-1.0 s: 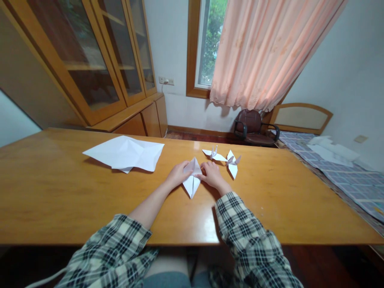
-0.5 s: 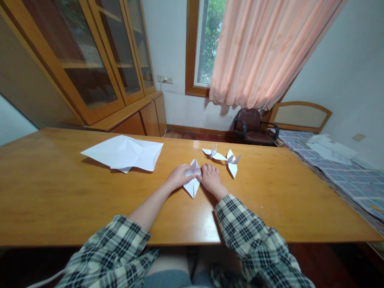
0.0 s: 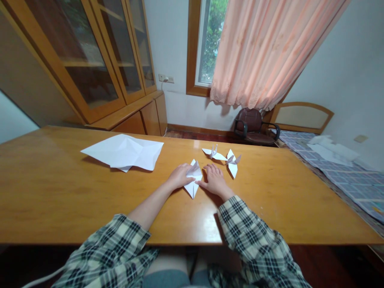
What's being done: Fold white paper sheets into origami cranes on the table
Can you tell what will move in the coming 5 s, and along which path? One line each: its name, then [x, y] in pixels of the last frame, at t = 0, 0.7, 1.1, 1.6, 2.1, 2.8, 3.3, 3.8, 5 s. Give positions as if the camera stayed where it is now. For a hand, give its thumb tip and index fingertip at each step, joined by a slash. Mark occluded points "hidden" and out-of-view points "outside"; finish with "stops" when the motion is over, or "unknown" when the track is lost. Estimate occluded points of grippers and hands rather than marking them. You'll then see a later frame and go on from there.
left hand: [195, 179]/[195, 170] [194, 178]/[195, 170] [194, 179]/[195, 169] [194, 178]/[195, 168] [197, 173]/[193, 166] [189, 173]/[193, 172] [192, 175]/[193, 174] [195, 178]/[192, 175] [195, 177]/[193, 175]
right hand: [197, 181]/[204, 168] [197, 170]/[197, 165] [196, 163]/[195, 164] [194, 161]/[193, 162] [195, 158]/[194, 158] [200, 158]/[200, 157] [200, 159]/[200, 158] [199, 159]/[200, 158] [200, 162]/[198, 159]

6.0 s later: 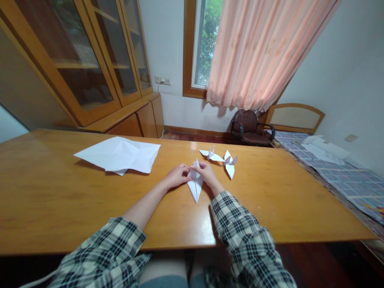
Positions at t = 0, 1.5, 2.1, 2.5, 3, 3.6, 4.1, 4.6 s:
left hand: [192, 179]/[188, 177] [193, 171]/[192, 174] [192, 162]/[196, 165] [192, 163]/[195, 165] [192, 163]/[193, 166] [194, 165]/[195, 168] [194, 167]/[195, 171] [195, 167]/[194, 173]
right hand: [191, 167]/[192, 168] [198, 161]/[194, 162] [195, 162]/[192, 162] [195, 162]/[191, 162] [194, 162]/[191, 162] [196, 161]/[193, 162] stops

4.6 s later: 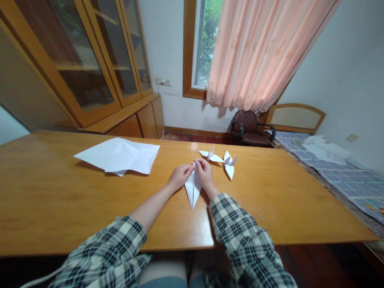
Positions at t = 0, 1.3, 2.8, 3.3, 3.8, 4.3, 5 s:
partly folded white origami paper: [194, 185] [195, 185] [197, 179] [198, 177] [199, 178] [199, 178] [193, 172]
left hand: [194, 168]/[194, 173] [195, 169]/[192, 177] [192, 176]/[191, 176] [192, 174]/[193, 173] [194, 176]/[194, 175] [194, 174]/[194, 175] [188, 168]/[186, 171]
right hand: [197, 162]/[194, 161] [196, 160]/[196, 164] [201, 157]/[200, 160] [206, 155]/[203, 158] [206, 156]/[203, 158] [207, 155]/[204, 158] [199, 170]/[197, 167]

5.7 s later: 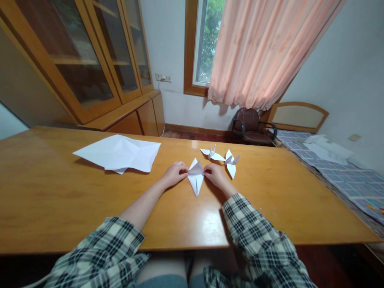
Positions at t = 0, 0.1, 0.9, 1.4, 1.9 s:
left hand: [189, 174]/[189, 174] [189, 174]/[189, 175] [190, 172]/[189, 168] [189, 173]/[195, 167] [192, 172]/[194, 166]
right hand: [205, 173]/[203, 174] [205, 174]/[203, 174] [201, 171]/[204, 171] [200, 171]/[199, 169] [197, 176]/[198, 168]

